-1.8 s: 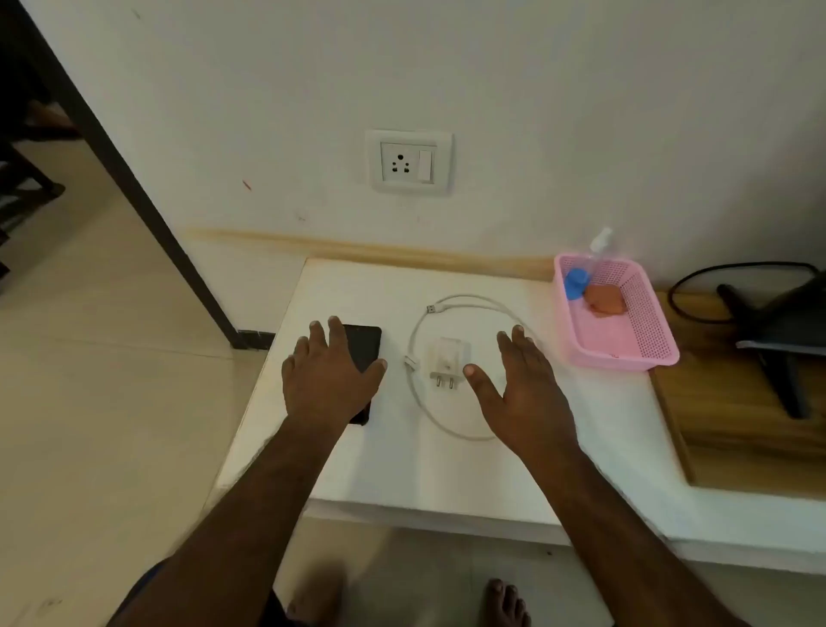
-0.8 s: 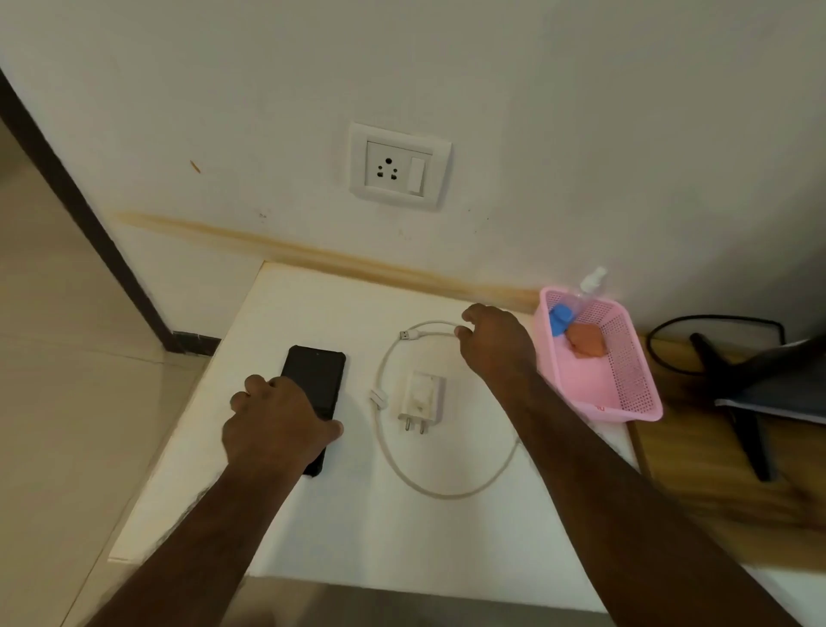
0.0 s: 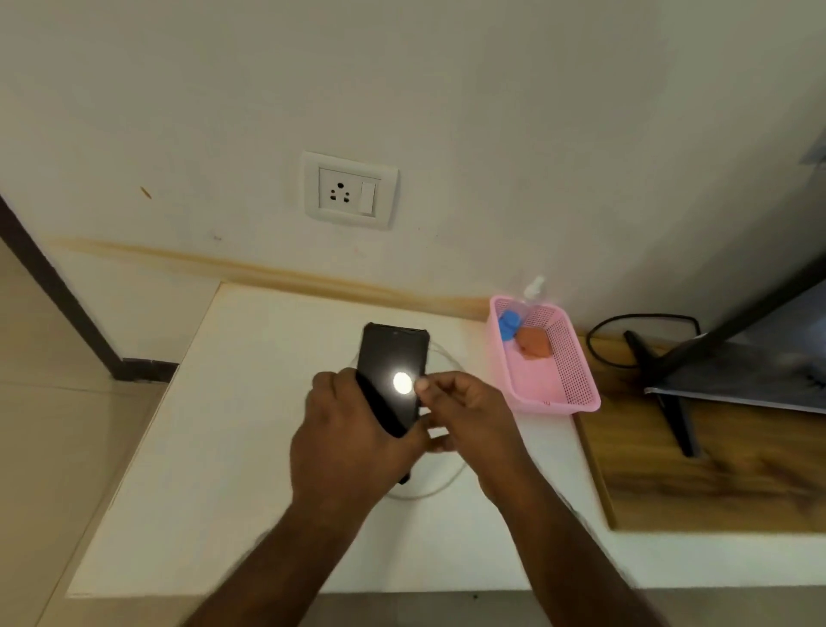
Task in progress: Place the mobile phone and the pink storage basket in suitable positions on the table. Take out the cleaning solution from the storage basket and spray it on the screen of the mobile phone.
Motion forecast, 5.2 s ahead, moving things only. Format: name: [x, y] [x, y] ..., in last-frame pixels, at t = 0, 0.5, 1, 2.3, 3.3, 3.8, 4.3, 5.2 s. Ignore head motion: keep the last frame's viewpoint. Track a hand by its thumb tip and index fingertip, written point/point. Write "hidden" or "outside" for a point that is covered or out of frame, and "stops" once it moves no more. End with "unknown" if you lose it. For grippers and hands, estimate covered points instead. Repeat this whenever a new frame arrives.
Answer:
black mobile phone: [388, 392] [440, 467] [429, 463] [437, 470] stops
pink plastic basket: [542, 358] [542, 358] [542, 358] [568, 414] [572, 458] stops
spray bottle of blue cleaning solution: [519, 312] [519, 312] [519, 312] [519, 312] [519, 312] [564, 362] [392, 417] [389, 422]
small clear bottle cap: [536, 286] [536, 286] [536, 286] [536, 286] [536, 286] [597, 337] [431, 374] [554, 399]
left hand: [425, 421]/[364, 387] [459, 464]/[423, 458] [442, 455]/[411, 459] [521, 440]/[520, 454] [476, 498]/[450, 455] [463, 458]/[433, 416] [406, 438]/[378, 400] [419, 445]/[386, 415]
right hand: [419, 383]/[415, 387] [457, 458]/[450, 467] [445, 451]/[449, 455] [596, 469]/[603, 461] [541, 396]/[563, 382] [563, 357]/[582, 356] [417, 399]/[428, 373] [557, 400]/[557, 383]

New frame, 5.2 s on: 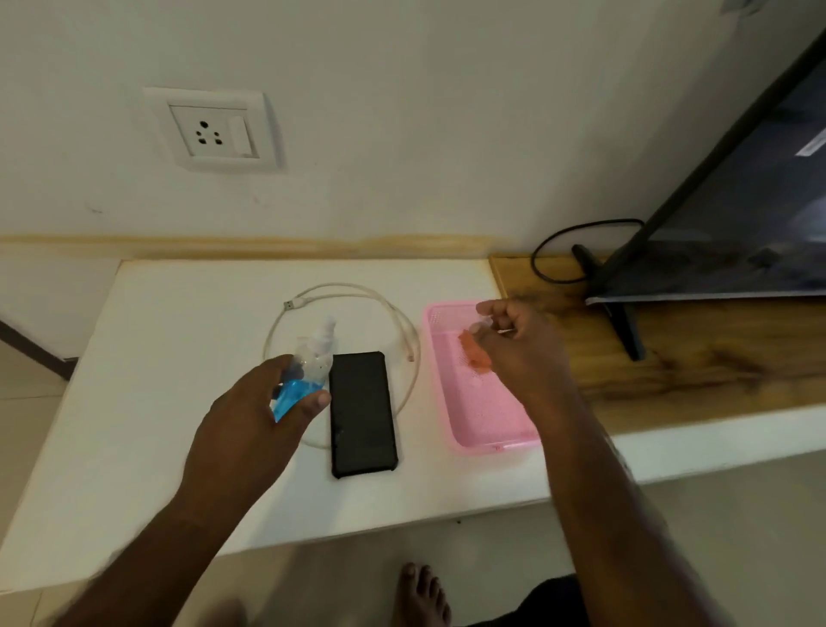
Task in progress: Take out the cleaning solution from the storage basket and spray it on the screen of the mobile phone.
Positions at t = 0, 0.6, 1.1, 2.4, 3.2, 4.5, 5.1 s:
black mobile phone: [361, 412] [361, 412] [361, 412] [354, 412] [320, 372] [269, 351] [293, 362]
spray bottle of blue cleaning solution: [306, 375] [309, 373] [279, 379] [383, 410] [353, 383] [364, 346] [350, 351]
left hand: [323, 392]/[296, 368] [335, 393]/[313, 366] [332, 389]/[309, 362] [329, 390]/[333, 397] [274, 346]/[329, 351] [227, 319]/[306, 331] [255, 333]/[329, 352]
right hand: [474, 323]/[475, 307] [477, 381]/[473, 361] [355, 339]/[362, 341] [375, 375]/[391, 372] [357, 342]/[368, 350] [352, 327]/[388, 263] [344, 365]/[345, 285]

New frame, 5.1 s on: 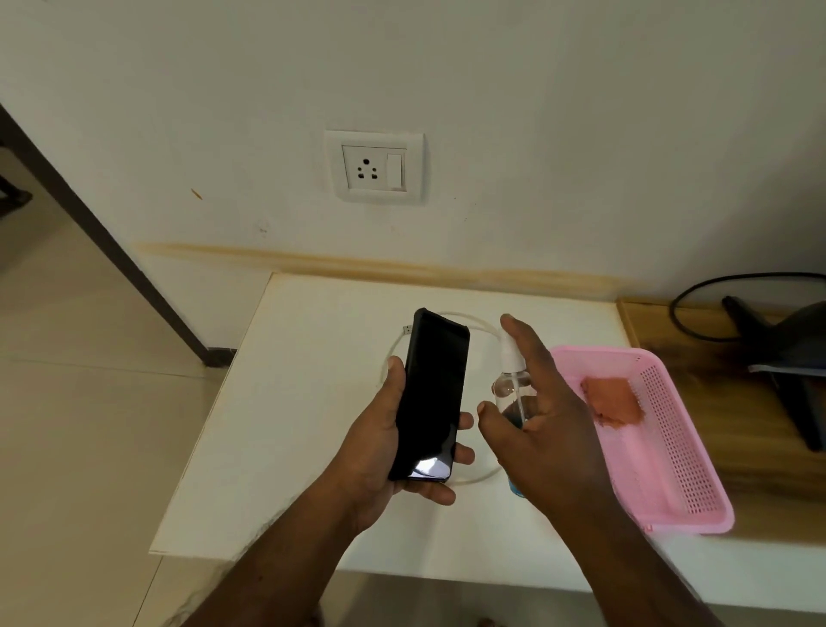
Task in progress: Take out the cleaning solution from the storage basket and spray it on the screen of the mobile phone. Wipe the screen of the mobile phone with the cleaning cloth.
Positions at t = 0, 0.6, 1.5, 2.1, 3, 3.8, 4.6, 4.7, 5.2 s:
black mobile phone: [431, 396] [425, 391] [380, 357] [375, 357] [407, 374] [408, 378] stops
spray bottle of blue cleaning solution: [516, 403] [542, 397] [504, 412] [494, 412] [511, 394] [520, 403] stops
orange cleaning cloth: [612, 401] [612, 401] [612, 401] [612, 401] [612, 401] [612, 401] [602, 393] [601, 392] [638, 355]
left hand: [399, 361]/[463, 389] [393, 354]/[457, 379] [339, 332]/[411, 340] [335, 333]/[405, 340] [369, 346]/[439, 366] stops
right hand: [478, 406]/[499, 328] [503, 387]/[538, 324] [467, 420]/[479, 345] [455, 418]/[470, 343] [496, 391]/[517, 362] [534, 372]/[581, 332] [590, 399]/[603, 395] [599, 394]/[610, 392] [643, 346]/[631, 362]

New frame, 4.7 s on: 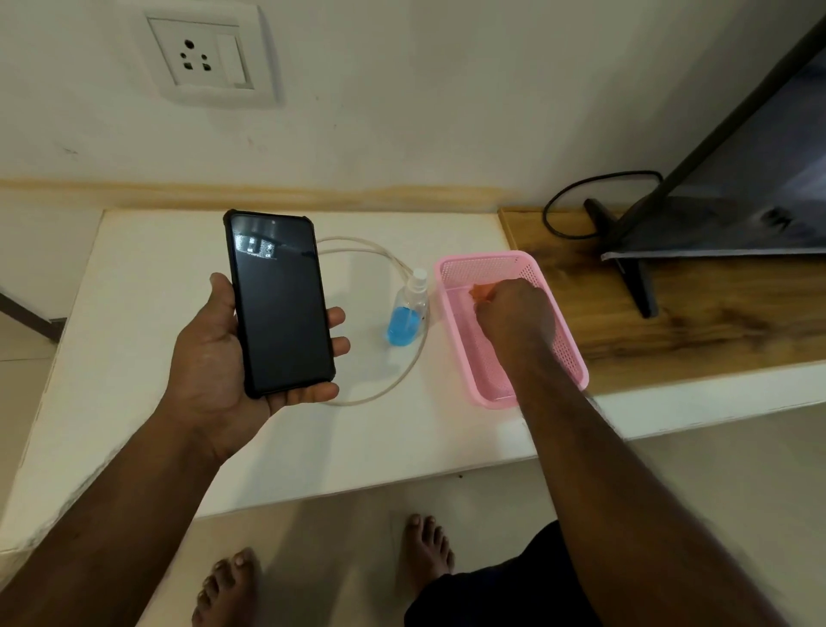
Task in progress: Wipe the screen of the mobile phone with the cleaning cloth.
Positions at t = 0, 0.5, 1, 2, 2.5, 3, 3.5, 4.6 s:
black mobile phone: [280, 304] [279, 305] [266, 293] [300, 330] [307, 325] [304, 322] [297, 319] [266, 305]
orange cleaning cloth: [484, 295] [509, 252] [411, 232] [287, 233] [333, 240] [333, 234] [331, 241] [249, 276]
left hand: [231, 277]/[318, 288] [229, 274]/[316, 287] [206, 261]/[304, 269] [265, 295]/[346, 321] [271, 301]/[349, 333] [267, 296]/[348, 319] [255, 294]/[343, 316] [223, 286]/[308, 291]
right hand: [484, 298]/[494, 296] [514, 244]/[506, 262] [436, 212]/[412, 230] [327, 267]/[299, 233] [353, 261]/[342, 231] [349, 260]/[344, 237] [351, 261]/[342, 237] [271, 310]/[266, 283]

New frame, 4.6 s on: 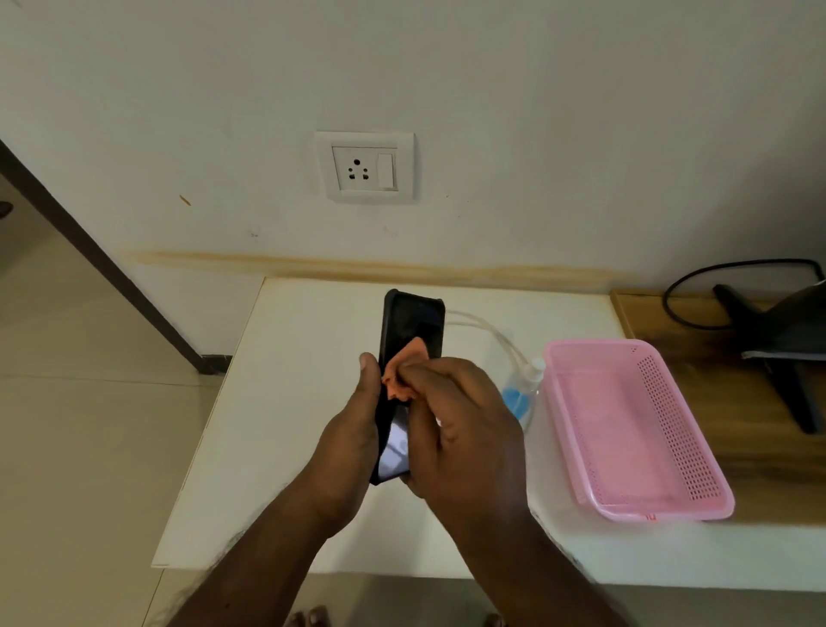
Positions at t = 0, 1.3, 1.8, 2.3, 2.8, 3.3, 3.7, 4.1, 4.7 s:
black mobile phone: [403, 385] [411, 394] [399, 382] [391, 377] [380, 365] [376, 362] [375, 364] [378, 365] [368, 357]
orange cleaning cloth: [405, 368] [437, 358] [423, 367] [416, 377] [400, 387] [382, 400] [402, 386] [410, 379] [385, 404]
left hand: [372, 367]/[437, 374] [376, 366]/[447, 374] [356, 357]/[424, 355] [347, 355]/[414, 351] [336, 351]/[407, 344] [328, 350]/[403, 349] [330, 348]/[403, 343] [334, 350]/[405, 346] [322, 347]/[395, 345]
right hand: [409, 393]/[405, 366] [453, 372]/[435, 350] [432, 381]/[420, 364] [429, 389]/[414, 376] [409, 400]/[399, 383] [386, 413]/[379, 393] [405, 402]/[399, 384] [413, 393]/[408, 374] [384, 423]/[382, 399]

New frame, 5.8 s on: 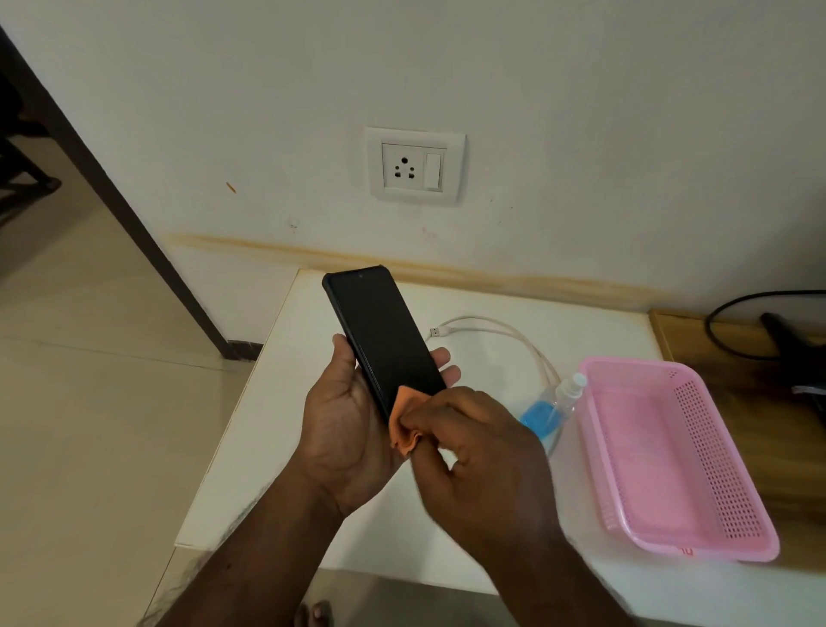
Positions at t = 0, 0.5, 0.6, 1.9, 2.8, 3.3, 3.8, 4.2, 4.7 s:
black mobile phone: [386, 346] [423, 373] [425, 376] [447, 436] [423, 380] [423, 381] [423, 381] [431, 384] [430, 385]
orange cleaning cloth: [407, 419] [450, 393] [452, 388] [496, 354] [657, 349] [676, 390] [630, 398] [636, 408] [622, 400]
left hand: [338, 341]/[415, 337] [378, 349]/[442, 349] [384, 350]/[448, 357] [438, 394]/[476, 446] [386, 345]/[454, 375] unknown
right hand: [405, 434]/[403, 412] [457, 402]/[449, 388] [461, 399]/[452, 384] [509, 369]/[500, 341] [668, 346]/[659, 331] [685, 404]/[673, 397] [631, 403]/[634, 403] [631, 414]/[629, 409] [628, 397]/[629, 396]

